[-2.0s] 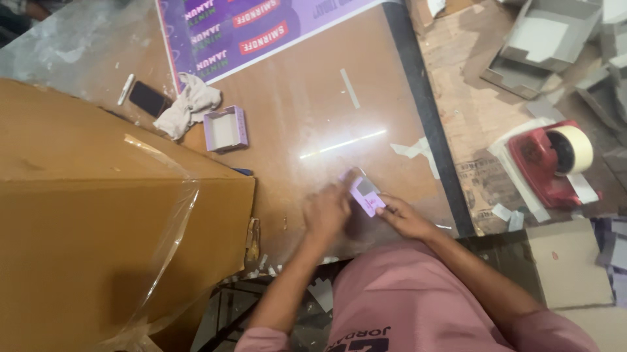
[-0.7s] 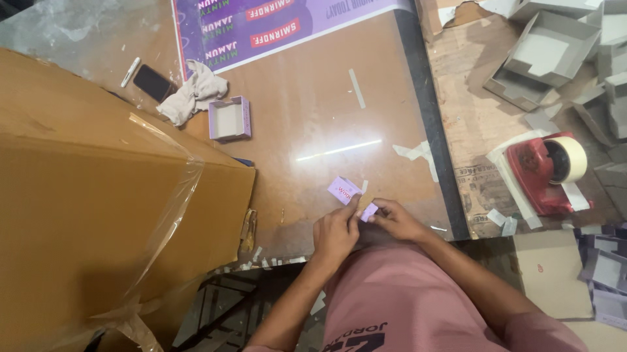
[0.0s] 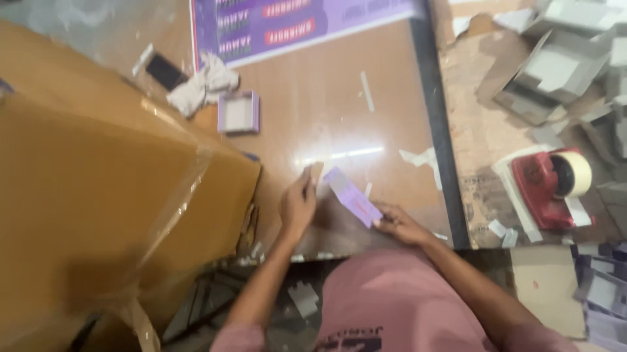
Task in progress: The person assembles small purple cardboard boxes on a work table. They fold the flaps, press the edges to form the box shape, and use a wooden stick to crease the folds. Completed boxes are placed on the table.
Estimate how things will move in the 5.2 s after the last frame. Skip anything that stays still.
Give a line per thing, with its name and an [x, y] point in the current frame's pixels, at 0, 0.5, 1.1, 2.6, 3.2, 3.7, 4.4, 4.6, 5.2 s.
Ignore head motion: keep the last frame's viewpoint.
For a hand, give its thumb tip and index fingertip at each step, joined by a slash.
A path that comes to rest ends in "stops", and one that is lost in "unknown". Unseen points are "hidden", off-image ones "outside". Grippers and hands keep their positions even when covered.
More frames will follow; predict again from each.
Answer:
small purple cardboard box: [352, 198] [352, 199] [354, 200] [359, 204] [360, 199] [359, 186] [349, 197] [348, 196] [423, 207]
flat wooden stick: [313, 177] [366, 216] [367, 219] [351, 218] [343, 165] [358, 224] [350, 208] [333, 228] [317, 223]
left hand: [318, 183]/[316, 166] [359, 221]/[367, 199] [355, 226]/[362, 206] [350, 227]/[353, 212] [350, 173]/[362, 165] [349, 236]/[359, 219] [363, 216]/[369, 203] [340, 237]/[349, 227] [321, 223]/[321, 209]
right hand: [374, 223]/[364, 207] [372, 218]/[365, 214] [374, 219]/[364, 209] [386, 203]/[374, 197] [354, 219]/[380, 174] [353, 215]/[381, 179] [352, 231]/[380, 182] [353, 233]/[376, 182] [470, 218]/[423, 202]

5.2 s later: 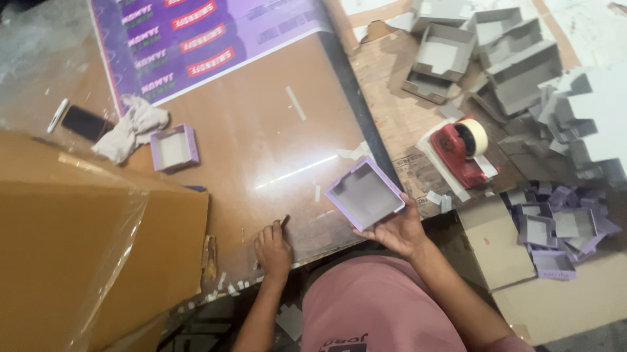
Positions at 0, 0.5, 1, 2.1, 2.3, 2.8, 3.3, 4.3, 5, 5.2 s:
small purple cardboard box: [365, 195] [502, 258] [463, 224] [380, 206] [370, 203] [372, 213] [355, 221] [342, 221] [344, 223] [361, 220]
flat wooden stick: [275, 236] [275, 232] [272, 225] [285, 205] stops
left hand: [279, 234]/[276, 220] [275, 233]/[273, 220] [276, 221]/[262, 206] [380, 235]/[352, 201] [370, 231]/[327, 197] [316, 213]/[342, 200] [343, 221]/[348, 214] [350, 197]/[347, 185] [355, 203]/[339, 184] [384, 198]/[363, 176]
right hand: [405, 195]/[365, 191] [551, 269]/[500, 266] [519, 231]/[451, 222] [412, 179]/[401, 171] [403, 185]/[398, 164] [400, 218]/[414, 176] [384, 247]/[406, 194] [388, 234]/[389, 200] [388, 242]/[388, 222] [403, 234]/[404, 221]

